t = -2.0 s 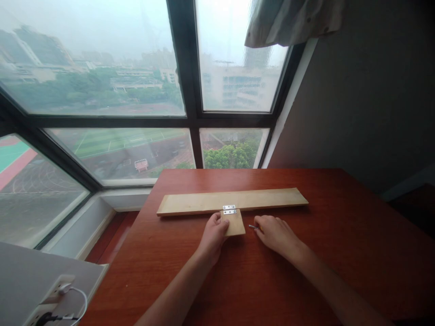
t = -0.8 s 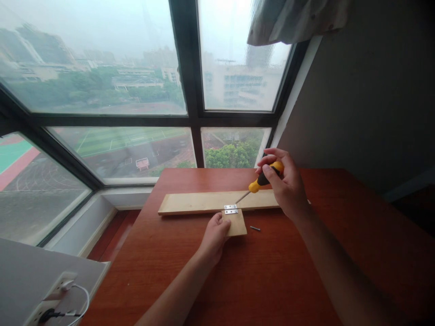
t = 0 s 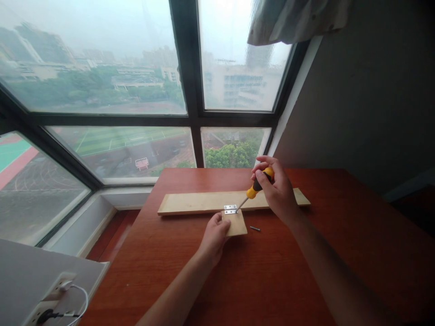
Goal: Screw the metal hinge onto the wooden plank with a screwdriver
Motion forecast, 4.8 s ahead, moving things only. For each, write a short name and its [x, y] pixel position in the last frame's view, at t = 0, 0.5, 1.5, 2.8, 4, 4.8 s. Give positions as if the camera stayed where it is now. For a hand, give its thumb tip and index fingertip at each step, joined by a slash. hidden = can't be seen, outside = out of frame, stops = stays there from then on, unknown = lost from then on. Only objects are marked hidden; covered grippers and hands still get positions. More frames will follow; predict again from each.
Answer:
yellow and black screwdriver: [257, 186] [248, 188] [255, 188] [252, 189] [255, 192] [255, 191]
right hand: [260, 171]/[257, 161] [243, 180]/[242, 166] [253, 179]/[252, 167] [250, 181]/[248, 169] [255, 189]/[251, 176] [255, 188]/[250, 176]

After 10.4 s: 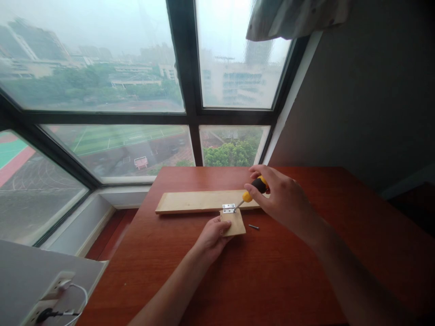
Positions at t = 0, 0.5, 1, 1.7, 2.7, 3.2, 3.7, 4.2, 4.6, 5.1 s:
yellow and black screwdriver: [254, 190] [252, 190] [252, 189] [252, 189] [252, 189] [252, 189] [252, 189] [252, 189] [246, 186] [245, 184]
right hand: [250, 186]/[249, 173] [250, 186]/[251, 171] [251, 187]/[249, 169] [251, 185]/[248, 172] [247, 185]/[248, 169] [250, 184]/[247, 170] [256, 191]/[247, 165] [253, 185]/[249, 164] [253, 190]/[241, 164] [249, 181]/[241, 162]

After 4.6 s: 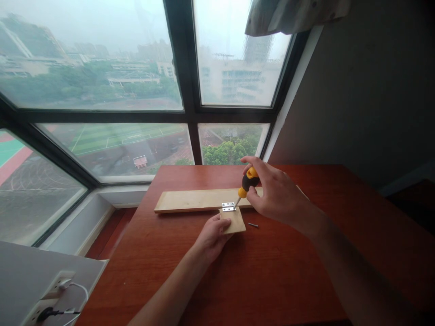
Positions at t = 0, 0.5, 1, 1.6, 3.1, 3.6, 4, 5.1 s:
right hand: [252, 188]/[241, 162] [249, 179]/[240, 160] [246, 177]/[238, 159] [239, 172]/[238, 157] [240, 170]/[240, 166] [243, 171]/[244, 166] [242, 170]/[245, 167] [246, 175]/[240, 159]

